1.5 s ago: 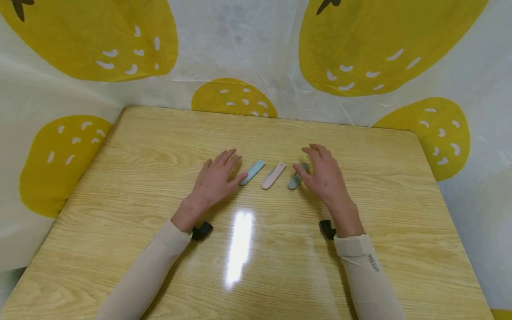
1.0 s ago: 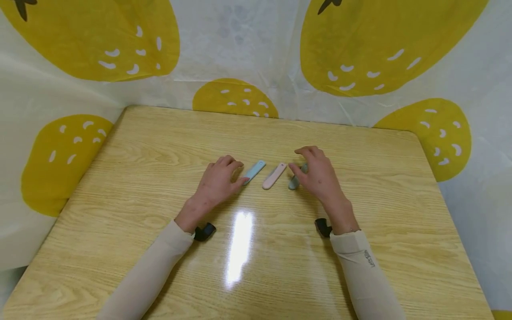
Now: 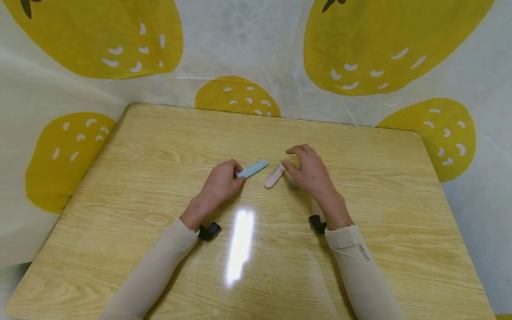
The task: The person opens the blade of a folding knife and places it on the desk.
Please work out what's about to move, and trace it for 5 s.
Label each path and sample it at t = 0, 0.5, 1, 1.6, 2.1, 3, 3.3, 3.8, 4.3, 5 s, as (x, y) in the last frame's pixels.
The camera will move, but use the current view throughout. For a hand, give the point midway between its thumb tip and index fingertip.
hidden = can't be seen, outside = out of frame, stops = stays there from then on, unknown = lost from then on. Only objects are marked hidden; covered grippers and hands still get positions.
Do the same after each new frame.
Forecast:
light blue folding knife: (252, 170) (255, 166) (260, 161) (265, 161) (263, 165) (263, 170) (263, 172) (264, 170) (263, 165) (264, 169)
left hand: (248, 177) (250, 170) (254, 166) (260, 168) (259, 166) (257, 169) (256, 170) (256, 170) (255, 163) (250, 161)
right hand: (289, 158) (281, 158) (278, 156) (278, 152) (277, 153) (277, 159) (275, 162) (275, 158) (273, 155) (270, 162)

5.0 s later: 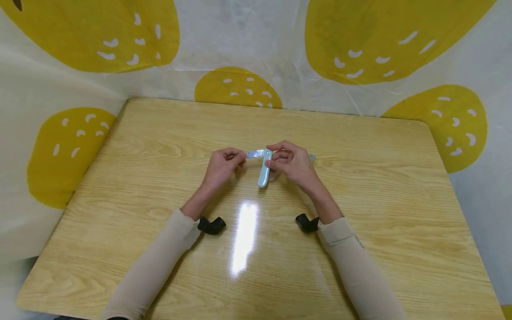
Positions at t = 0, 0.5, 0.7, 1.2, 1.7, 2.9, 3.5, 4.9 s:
light blue folding knife: (265, 164) (266, 158) (267, 158) (266, 158) (265, 159) (258, 170) (257, 156) (245, 153)
left hand: (251, 155) (251, 150) (251, 150) (249, 145) (248, 140) (253, 143) (254, 150) (243, 166)
right hand: (271, 156) (274, 152) (274, 153) (272, 156) (270, 158) (261, 164) (263, 153) (263, 135)

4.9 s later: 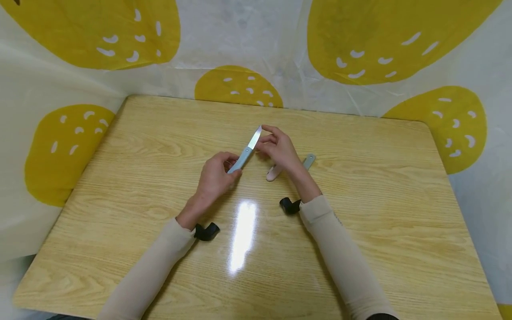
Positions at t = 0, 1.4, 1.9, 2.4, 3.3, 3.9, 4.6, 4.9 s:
pink folding knife: (274, 173) (274, 173) (274, 173) (274, 173) (278, 167) (279, 157) stops
left hand: (244, 166) (238, 167) (248, 160) (271, 170) (275, 175) (277, 168) (276, 156) (275, 156)
right hand: (263, 134) (258, 139) (277, 139) (292, 145) (292, 150) (289, 147) stops

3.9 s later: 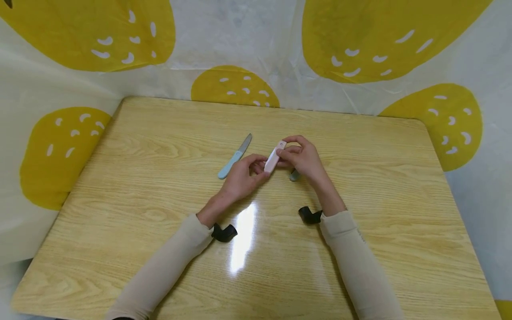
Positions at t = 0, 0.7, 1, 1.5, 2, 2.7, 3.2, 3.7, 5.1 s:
left hand: (273, 167) (272, 156) (272, 156) (266, 155) (266, 154) (261, 150) (255, 143) (254, 140) (267, 158)
right hand: (285, 146) (284, 143) (282, 144) (282, 146) (284, 148) (283, 151) (279, 158) (273, 164) (278, 151)

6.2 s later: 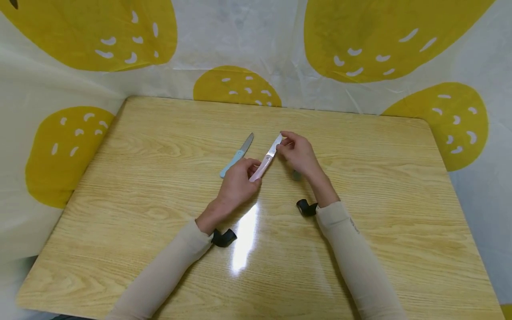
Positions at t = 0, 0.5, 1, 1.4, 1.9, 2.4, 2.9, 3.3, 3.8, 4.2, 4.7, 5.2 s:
gray-green folding knife: (297, 175) (297, 175) (297, 175) (297, 175) (297, 175) (297, 175) (303, 168) (303, 169) (303, 167) stops
left hand: (265, 173) (263, 173) (265, 172) (265, 171) (279, 168) (296, 174) (301, 176) (302, 176) (302, 174) (300, 165) (301, 165) (297, 165)
right hand: (285, 139) (281, 140) (280, 142) (287, 142) (303, 145) (318, 150) (315, 156) (315, 157) (313, 154) stops

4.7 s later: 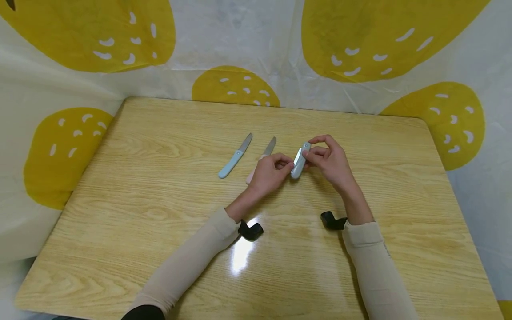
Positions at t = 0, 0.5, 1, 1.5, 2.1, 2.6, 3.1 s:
left hand: (299, 165) (295, 164) (290, 158) (292, 154) (290, 154) (287, 151) (284, 147)
right hand: (311, 148) (310, 151) (312, 152) (314, 146) (313, 148) (312, 153) (309, 160)

